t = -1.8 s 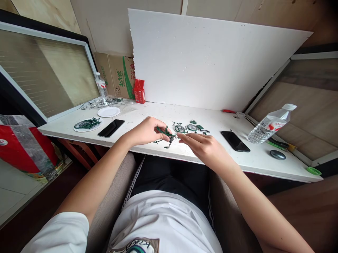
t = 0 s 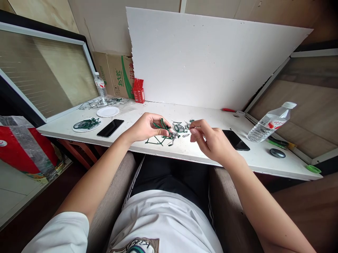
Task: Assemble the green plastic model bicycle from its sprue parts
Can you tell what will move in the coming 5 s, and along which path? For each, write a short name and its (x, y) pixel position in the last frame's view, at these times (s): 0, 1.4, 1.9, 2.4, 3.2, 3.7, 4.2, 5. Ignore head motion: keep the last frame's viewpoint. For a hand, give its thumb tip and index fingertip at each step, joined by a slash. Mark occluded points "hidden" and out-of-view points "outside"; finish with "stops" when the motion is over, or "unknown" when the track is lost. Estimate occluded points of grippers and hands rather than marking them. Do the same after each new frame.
spoked model bicycle wheel: (189, 126) (189, 126) (189, 126) (189, 126) (190, 126) (190, 127) (192, 124) (182, 122)
small black screwdriver: (188, 129) hidden (190, 140) stops
left hand: (173, 135)/(171, 128) (162, 134)/(163, 125) (162, 135)/(163, 125) (161, 134)/(162, 124) (162, 127)/(160, 125) (163, 128)/(161, 127) (164, 130)/(162, 129) (172, 130)/(170, 133)
right hand: (193, 132)/(189, 129) (186, 160)/(185, 156) unknown

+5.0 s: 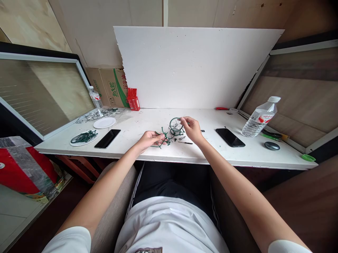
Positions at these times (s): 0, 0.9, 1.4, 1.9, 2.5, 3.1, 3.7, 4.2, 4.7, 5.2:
green model bicycle frame: (163, 138) (163, 132) (162, 128) (164, 130) (164, 131) stops
spoked model bicycle wheel: (176, 126) (173, 127) (173, 130) (171, 132) (171, 133) (171, 134) stops
left hand: (166, 135)/(165, 138) (165, 133)/(165, 132) (159, 134)/(164, 128) (160, 135)/(166, 129) (162, 136)/(166, 134) (161, 137)/(167, 134) (162, 137)/(167, 135) stops
right hand: (181, 118)/(179, 121) (178, 118)/(176, 122) (174, 121)/(175, 123) (173, 125)/(173, 125) (172, 127)/(173, 128) (171, 128)/(173, 128) (170, 128)/(172, 130) (171, 128)/(173, 131) stops

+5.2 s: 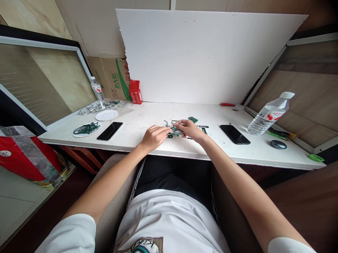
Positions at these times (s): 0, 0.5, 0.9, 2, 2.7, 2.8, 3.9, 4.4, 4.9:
green model bicycle frame: (169, 126) (168, 126) (168, 127) (163, 127) stops
right hand: (173, 125)/(175, 127) (173, 126)/(172, 127) (173, 129)/(171, 127) (171, 129)/(169, 125) (172, 128)/(170, 126) (171, 128)/(170, 125) (171, 132)/(169, 126) stops

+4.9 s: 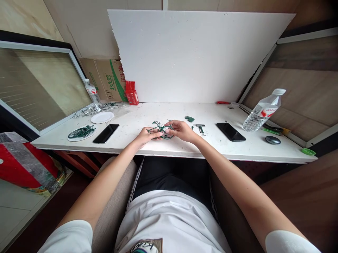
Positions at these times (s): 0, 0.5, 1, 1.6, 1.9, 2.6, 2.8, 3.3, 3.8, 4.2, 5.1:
green model bicycle frame: (158, 129) (150, 125) (147, 124) (146, 122) (141, 120) (147, 123) (149, 124) (152, 124) (156, 126) stops
spoked model bicycle wheel: (167, 131) (160, 123) (158, 122) (155, 120) (151, 118) (157, 123) (158, 125) (162, 124) (166, 127) stops
left hand: (164, 134)/(163, 133) (157, 126)/(155, 126) (155, 124)/(153, 125) (152, 123)/(152, 123) (148, 122)/(147, 122) (155, 125)/(152, 127) (157, 127)/(154, 128) (159, 126)/(157, 127) (164, 130)/(160, 131) stops
right hand: (167, 130)/(165, 126) (184, 125)/(180, 123) (183, 125)/(180, 124) (153, 132)/(157, 131) (146, 149)/(147, 144) (157, 145)/(152, 146) (167, 131)/(166, 131) (169, 130)/(168, 130) (167, 133)/(167, 132) stops

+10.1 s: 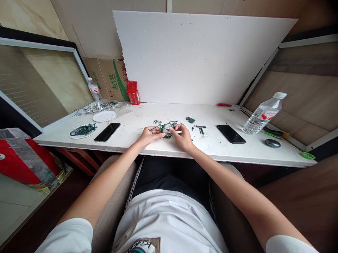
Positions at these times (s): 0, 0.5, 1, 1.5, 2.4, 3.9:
left hand: (166, 135)/(164, 132) (161, 128)/(159, 128) (163, 129)/(160, 128) (166, 132)/(162, 130) (168, 136)/(164, 133) (169, 137)/(165, 134)
right hand: (171, 128)/(176, 131) (177, 132)/(174, 130) (172, 135)/(173, 139) (174, 129)/(173, 131) (172, 131)/(172, 133) (171, 132)/(174, 136)

